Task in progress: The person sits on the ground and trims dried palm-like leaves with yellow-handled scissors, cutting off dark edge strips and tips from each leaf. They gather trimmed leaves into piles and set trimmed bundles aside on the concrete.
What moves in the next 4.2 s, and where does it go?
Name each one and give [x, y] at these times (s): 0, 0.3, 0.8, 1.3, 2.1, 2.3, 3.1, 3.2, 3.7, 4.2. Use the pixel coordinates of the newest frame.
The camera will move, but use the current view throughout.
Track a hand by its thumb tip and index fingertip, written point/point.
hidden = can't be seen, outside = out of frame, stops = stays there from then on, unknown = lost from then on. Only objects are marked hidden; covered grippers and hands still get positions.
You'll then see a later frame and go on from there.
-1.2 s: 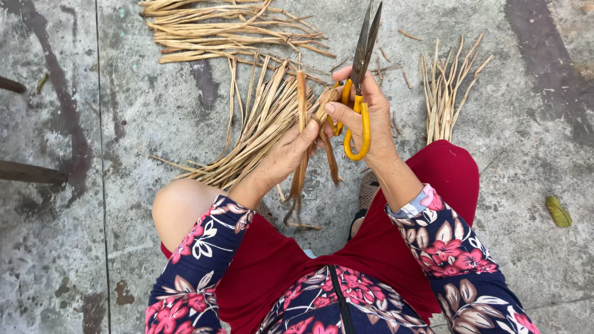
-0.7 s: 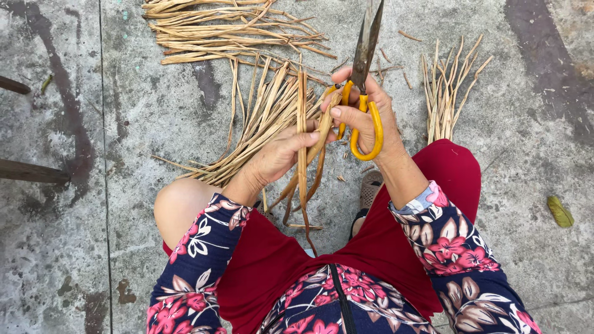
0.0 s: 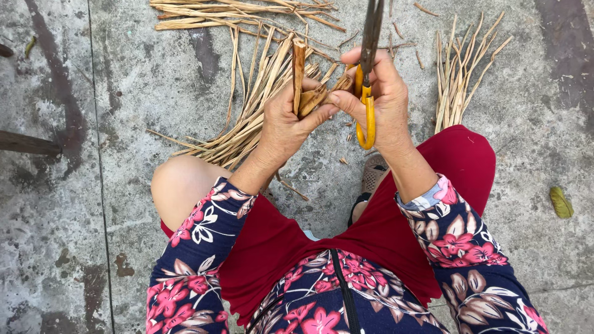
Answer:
yellow-handled scissors: [367, 79] [367, 83] [372, 83] [344, 94] [326, 103] [335, 93] [370, 72] [380, 71] [401, 59] [373, 72]
small bunch of brown dried leaves: [306, 97] [302, 106] [305, 108] [286, 100] [288, 101] [289, 105] [327, 110] [320, 113] [314, 129] [305, 105]
left hand: [334, 110]/[321, 92] [325, 101]/[323, 95] [327, 107]/[325, 93] [302, 82]/[301, 78] [299, 79]/[303, 76] [302, 84]/[307, 79] [350, 124]/[342, 102] [339, 115]/[344, 105] [324, 107]/[332, 105] [323, 100]/[318, 90]
right hand: [328, 96]/[348, 60] [329, 98]/[349, 59] [334, 95]/[352, 59] [309, 116]/[330, 66] [297, 118]/[315, 89] [310, 105]/[321, 86] [338, 90]/[353, 56] [347, 85]/[360, 51] [373, 82]/[378, 44] [339, 88]/[353, 52]

